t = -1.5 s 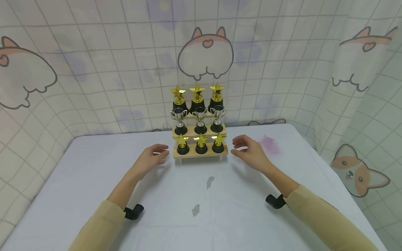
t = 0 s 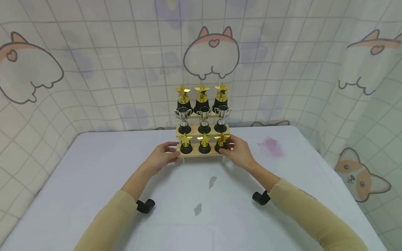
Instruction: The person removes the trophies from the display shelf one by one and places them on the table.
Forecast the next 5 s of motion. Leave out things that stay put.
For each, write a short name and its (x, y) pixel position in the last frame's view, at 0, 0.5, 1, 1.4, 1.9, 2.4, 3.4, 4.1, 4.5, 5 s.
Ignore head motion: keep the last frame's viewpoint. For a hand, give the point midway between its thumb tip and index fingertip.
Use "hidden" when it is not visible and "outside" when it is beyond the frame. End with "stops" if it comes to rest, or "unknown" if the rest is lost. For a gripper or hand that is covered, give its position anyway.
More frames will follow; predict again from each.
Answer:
small gold star trophy: (221, 143) (222, 144) (218, 151) (209, 163) (200, 172) (196, 174) (187, 167) stops
right hand: (220, 145) (221, 145) (217, 152) (207, 164) (199, 172) (195, 173) (186, 166) (196, 166) (204, 159) (207, 145)

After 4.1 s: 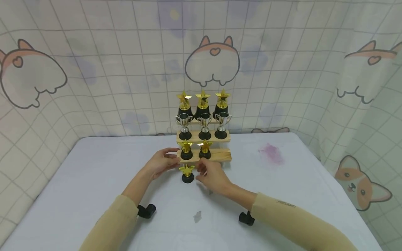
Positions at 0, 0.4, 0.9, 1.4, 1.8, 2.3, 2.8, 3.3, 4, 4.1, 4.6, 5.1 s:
small gold star trophy: (205, 149) (205, 149) (205, 150) (205, 150) (204, 150) (205, 150) (205, 152) (206, 159) (205, 167) (205, 168) (205, 173) (205, 174)
right hand: (196, 171) (204, 165) (208, 151) (207, 149) (205, 151) (205, 152) (206, 154) (205, 160) (205, 168) (205, 168) (205, 171) (205, 172)

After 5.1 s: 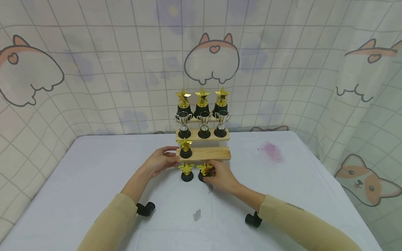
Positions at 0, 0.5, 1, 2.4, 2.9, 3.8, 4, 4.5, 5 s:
right hand: (204, 171) (207, 171) (217, 164) (192, 148) (189, 149) (184, 149) (185, 150) (188, 150) (194, 148)

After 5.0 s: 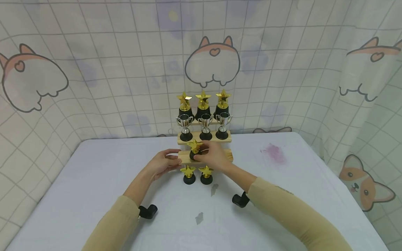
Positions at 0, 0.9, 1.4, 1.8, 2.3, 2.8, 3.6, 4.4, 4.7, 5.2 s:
small gold star trophy: (195, 151) (211, 151) (221, 156) (225, 161) (226, 167) (224, 172) (222, 175) stops
right hand: (195, 150) (210, 152) (220, 156) (224, 161) (225, 168) (223, 173) (224, 173) (232, 149) (229, 139) (224, 132)

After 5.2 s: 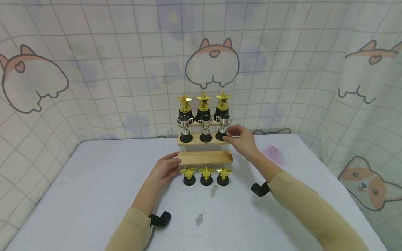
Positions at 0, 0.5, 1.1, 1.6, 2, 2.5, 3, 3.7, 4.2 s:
silver cup trophy: (222, 128) (222, 128) (220, 129) (222, 130) (222, 134) (220, 141) (214, 150) (207, 162) (200, 174)
right hand: (224, 134) (221, 131) (219, 133) (220, 134) (221, 138) (218, 144) (212, 153) (206, 166) (199, 176)

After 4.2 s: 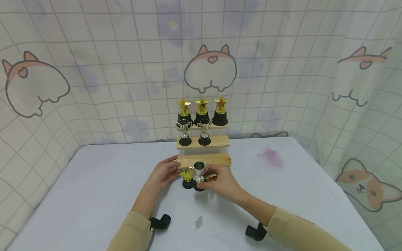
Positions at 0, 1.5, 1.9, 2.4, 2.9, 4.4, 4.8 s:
silver cup trophy: (199, 176) (192, 193) (192, 193) (191, 192) (189, 190) stops
right hand: (198, 178) (193, 192) (193, 194) (191, 193) (190, 192) (195, 188) (199, 184)

